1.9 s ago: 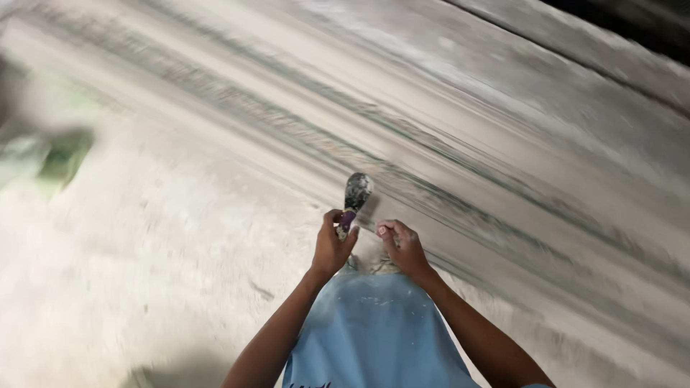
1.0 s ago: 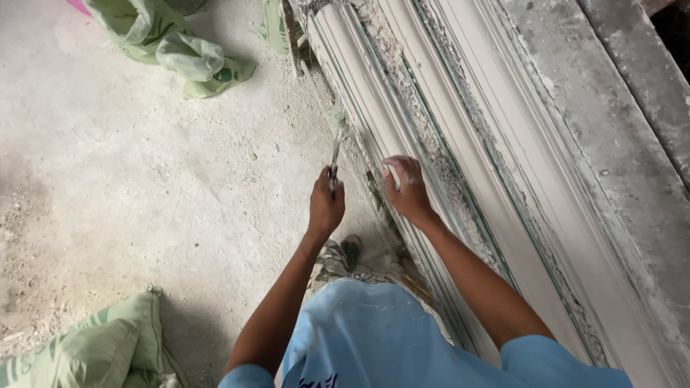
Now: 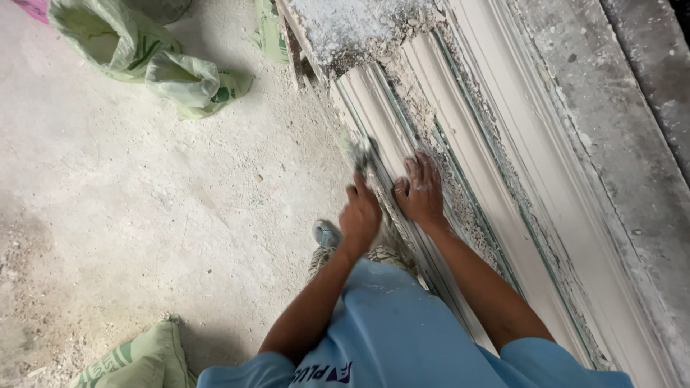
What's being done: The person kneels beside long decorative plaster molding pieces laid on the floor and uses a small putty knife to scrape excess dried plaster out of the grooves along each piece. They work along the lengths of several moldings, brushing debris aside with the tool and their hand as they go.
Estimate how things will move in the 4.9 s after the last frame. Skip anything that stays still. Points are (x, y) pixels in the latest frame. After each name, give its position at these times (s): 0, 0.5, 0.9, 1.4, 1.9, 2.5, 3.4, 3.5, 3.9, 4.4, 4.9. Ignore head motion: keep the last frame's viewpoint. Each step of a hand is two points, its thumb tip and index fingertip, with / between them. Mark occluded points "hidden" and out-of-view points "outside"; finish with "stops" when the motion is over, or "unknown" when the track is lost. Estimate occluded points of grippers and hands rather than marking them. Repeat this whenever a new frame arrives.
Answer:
small putty knife with purple handle: (361, 164) (349, 139) (342, 125) (345, 127) (330, 102) (347, 201) (352, 162) (377, 202) (374, 203) (387, 226) (406, 265)
left hand: (371, 191)/(355, 173) (355, 166)/(344, 150) (349, 157)/(337, 143) (345, 137)/(333, 128) (336, 125)/(325, 110) (332, 217)/(335, 201) (336, 165)/(343, 170) (349, 190)/(361, 194) (348, 196)/(360, 200) (363, 212)/(374, 219) (388, 254)/(396, 258)
right hand: (401, 179)/(408, 158) (400, 182)/(408, 161) (400, 181)/(408, 161) (400, 180)/(408, 161) (399, 180)/(407, 159) (396, 180)/(405, 161) (398, 303)/(420, 299) (397, 294)/(421, 293) (378, 285)/(394, 284) (381, 287)/(391, 284) (383, 289)/(393, 287)

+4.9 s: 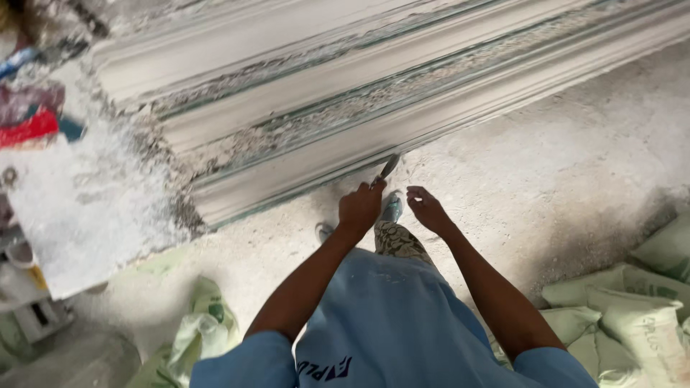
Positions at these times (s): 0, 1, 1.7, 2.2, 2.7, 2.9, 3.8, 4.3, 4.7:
small putty knife with purple handle: (385, 170) (409, 158) (402, 161) (447, 147) (472, 132) (504, 121) (567, 98) (535, 111) (560, 98)
left hand: (372, 188)/(378, 179) (393, 185)/(396, 175) (400, 183)/(399, 172) (447, 167)/(450, 158) (464, 154)/(465, 142) (495, 141)/(496, 133) (558, 118)/(560, 110) (532, 130)/(534, 120) (557, 116)/(554, 108)
right hand: (405, 193)/(405, 183) (478, 159)/(471, 151) (501, 125)/(508, 96) (515, 127)/(515, 101) (542, 119)/(545, 94) (567, 105)/(571, 80) (594, 91)/(590, 73) (601, 86)/(594, 70) (660, 61)/(662, 42)

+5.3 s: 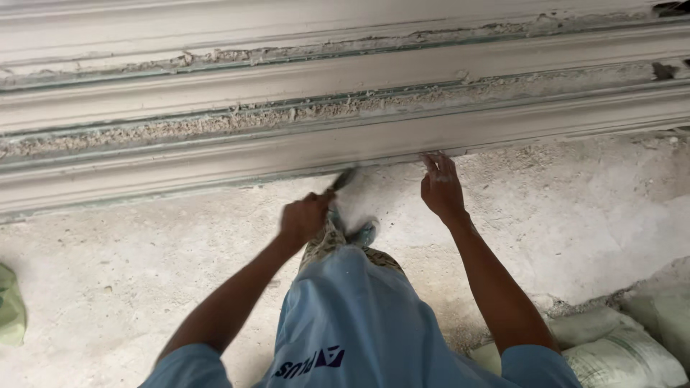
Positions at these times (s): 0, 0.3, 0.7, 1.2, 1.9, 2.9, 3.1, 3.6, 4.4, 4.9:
small putty knife with purple handle: (339, 183) (402, 177) (430, 174) (445, 170) (461, 164) (482, 159) (495, 153) (490, 156) (520, 151) (533, 155)
left hand: (329, 205)/(337, 191) (392, 195)/(401, 186) (411, 193)/(421, 186) (433, 191)/(436, 183) (438, 184)/(450, 170) (474, 177)/(485, 167) (475, 170)/(483, 161) (478, 169)/(483, 162) (502, 166)/(511, 158) (522, 172)/(527, 166)
right hand: (429, 175)/(425, 154) (450, 172)/(449, 150) (470, 170)/(475, 148) (516, 179)/(516, 164) (510, 179)/(508, 169) (546, 165)/(527, 165) (565, 160)/(540, 162) (562, 155)/(540, 153) (567, 144)/(534, 148) (581, 148)/(545, 151)

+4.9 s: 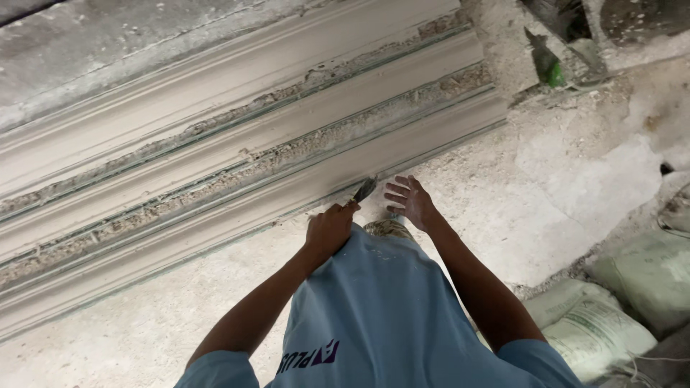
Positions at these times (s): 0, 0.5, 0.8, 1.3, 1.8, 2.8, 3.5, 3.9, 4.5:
small putty knife with purple handle: (360, 194) (401, 184) (404, 180) (448, 158) (450, 160) (387, 200) (387, 179) (381, 183) (387, 181)
left hand: (351, 215)/(359, 205) (388, 208)/(390, 198) (404, 200)/(409, 188) (427, 185)/(430, 178) (455, 177)/(454, 167) (413, 204)/(383, 206) (403, 181)/(382, 191) (403, 181)/(382, 192) (411, 179)/(391, 187)
right hand: (410, 172)/(393, 176) (433, 178)/(417, 177) (451, 168)/(434, 168) (488, 143)/(489, 124) (490, 142)/(482, 128) (424, 146)/(412, 123) (399, 169)/(369, 147) stops

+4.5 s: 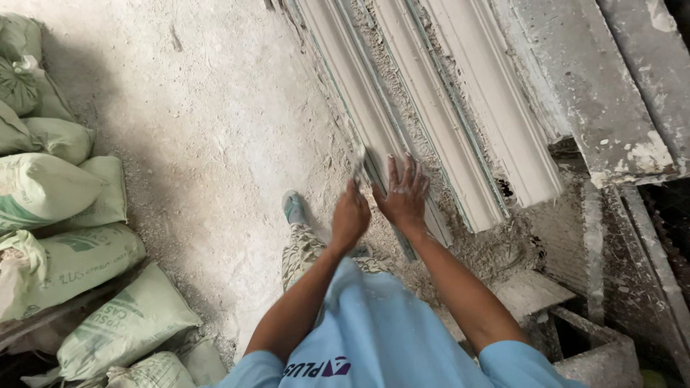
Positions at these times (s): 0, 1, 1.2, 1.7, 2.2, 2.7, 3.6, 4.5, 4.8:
small putty knife with purple handle: (357, 169) (341, 165) (333, 166) (362, 151) (376, 186) (360, 140) (365, 145) (368, 143) (344, 135)
left hand: (360, 194)/(351, 175) (335, 187)/(332, 171) (331, 180)/(339, 170) (340, 132)/(360, 144) (347, 166)/(373, 178) (342, 117)/(360, 131) (350, 117)/(364, 132) (350, 118)/(365, 132) (326, 114)/(345, 122)
right hand: (372, 184)/(393, 155) (388, 202)/(403, 176) (414, 250)/(441, 236) (403, 269)/(413, 280) (387, 233)/(391, 230) stops

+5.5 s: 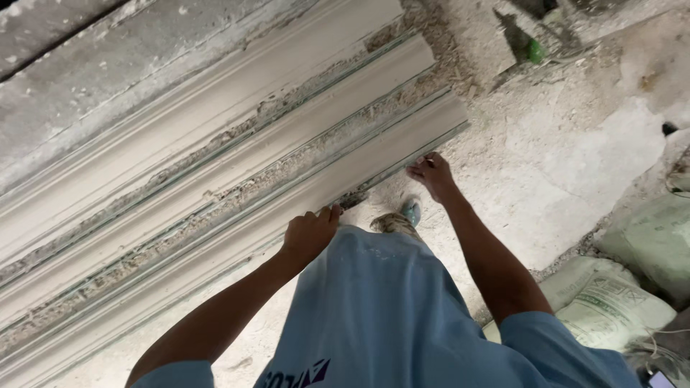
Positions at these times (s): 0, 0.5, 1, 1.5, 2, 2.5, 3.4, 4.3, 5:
small putty knife with purple handle: (347, 203) (394, 172) (425, 152) (447, 136) (437, 144) (439, 144) (480, 125) (410, 170) (366, 186)
left hand: (346, 211)/(350, 196) (381, 187)/(381, 178) (395, 176)/(398, 164) (429, 155)/(429, 147) (430, 153)/(429, 147) (430, 149)/(426, 144) (466, 138)/(466, 130) (407, 188)/(395, 170) (370, 202)/(356, 191)
right hand: (415, 152)/(416, 155) (413, 155)/(412, 150) (465, 127)/(443, 124) (472, 128)/(442, 123) (479, 128)/(441, 127) (481, 124)/(446, 121) (477, 128)/(452, 124) (428, 176)/(411, 161) (381, 186)/(362, 182)

